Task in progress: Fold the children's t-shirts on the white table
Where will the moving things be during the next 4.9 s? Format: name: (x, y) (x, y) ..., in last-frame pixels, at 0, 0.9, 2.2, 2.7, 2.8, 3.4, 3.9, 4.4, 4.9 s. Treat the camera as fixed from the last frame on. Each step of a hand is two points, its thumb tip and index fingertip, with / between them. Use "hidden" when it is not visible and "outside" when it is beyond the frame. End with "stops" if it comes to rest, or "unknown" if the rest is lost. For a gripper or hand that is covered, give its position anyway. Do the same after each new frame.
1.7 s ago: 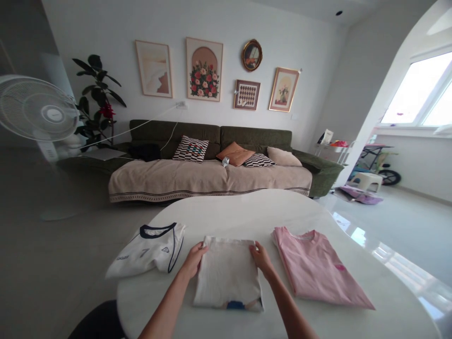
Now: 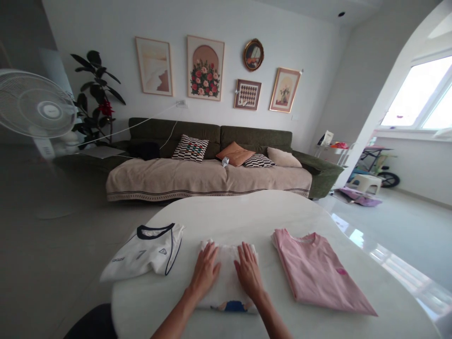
white t-shirt with colorful print: (227, 278) (226, 282) (231, 271) (235, 282) (233, 277) (231, 282) (231, 284) (238, 281) (320, 253)
right hand: (240, 261)/(240, 249) (247, 249)/(250, 249) (245, 301)/(241, 306) (248, 268)/(245, 258) (237, 275)/(240, 260) (237, 282)/(240, 264) (265, 282)/(264, 276) (264, 275)/(260, 269) (343, 254)/(340, 251)

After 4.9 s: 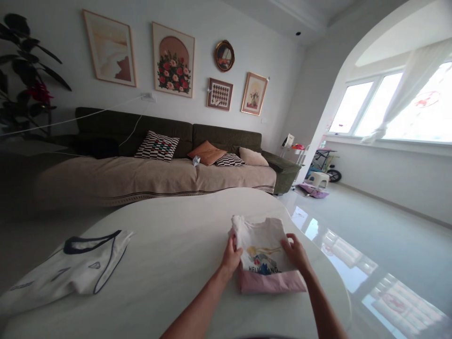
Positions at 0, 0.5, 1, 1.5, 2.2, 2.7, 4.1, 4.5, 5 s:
white t-shirt with colorful print: (263, 245) (262, 255) (261, 259) stops
white navy-trimmed number 7 jersey: (74, 271) (74, 271) (74, 271) (71, 274) (178, 285) (170, 331) (167, 260) (184, 293) (184, 300)
left hand: (243, 250)/(236, 234) (245, 272)/(236, 245) (178, 265)/(178, 247) (98, 275)/(102, 268) (140, 276)/(144, 270) (133, 299)/(135, 300) (177, 270)/(184, 251) (154, 325)/(161, 290) unknown
right hand: (284, 243)/(283, 240) (286, 255)/(285, 245) unknown

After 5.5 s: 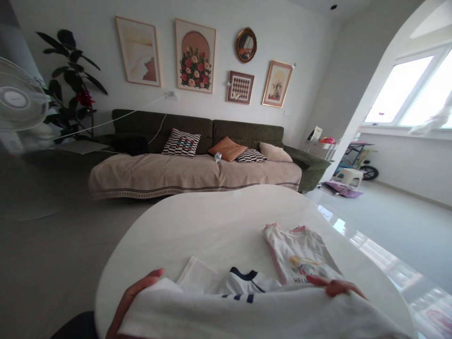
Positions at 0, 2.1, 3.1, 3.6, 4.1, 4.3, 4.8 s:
white navy-trimmed number 7 jersey: (237, 306) (211, 269) (211, 270) (215, 268) stops
left hand: (148, 286)/(155, 274) (204, 280)/(203, 260) (202, 286)/(200, 264) (199, 281)/(199, 262) (199, 276)/(199, 257) (200, 276)/(200, 257) (186, 329)/(193, 305)
right hand: (333, 309)/(324, 298) (244, 233)/(246, 236) (224, 252)/(230, 239) (234, 271)/(240, 256) (237, 275)/(243, 259) (238, 274)/(242, 258) (279, 321)/(278, 309)

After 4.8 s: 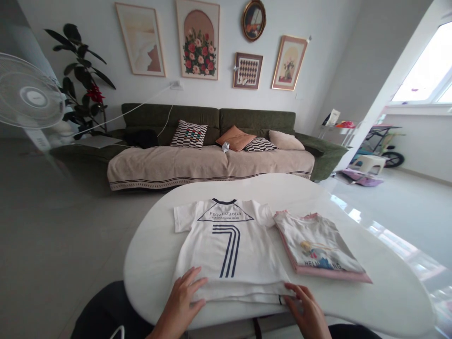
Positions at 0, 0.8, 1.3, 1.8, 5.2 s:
white navy-trimmed number 7 jersey: (227, 250) (227, 252) (228, 258) (227, 262) (235, 253)
left hand: (202, 299)/(207, 280) (169, 301)/(174, 303) (169, 316)/(174, 324) (183, 292)/(187, 290) (224, 229)/(222, 219)
right hand: (289, 297)/(287, 288) (292, 300)/(291, 298) (277, 292)/(274, 287) (210, 305)/(208, 276) (268, 221)/(268, 225)

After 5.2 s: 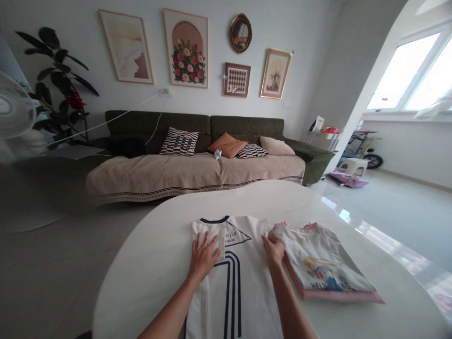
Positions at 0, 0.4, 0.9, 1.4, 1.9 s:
white navy-trimmed number 7 jersey: (233, 278) (227, 280) (222, 291) (225, 299) (224, 299)
left hand: (219, 250)/(217, 237) (219, 250)/(217, 237) (214, 252)/(214, 235) (212, 235)/(212, 231) (218, 234)/(218, 224)
right hand: (267, 237)/(268, 240) (235, 240)/(229, 233) (222, 256)/(218, 244) outside/(263, 335) (258, 338)/outside

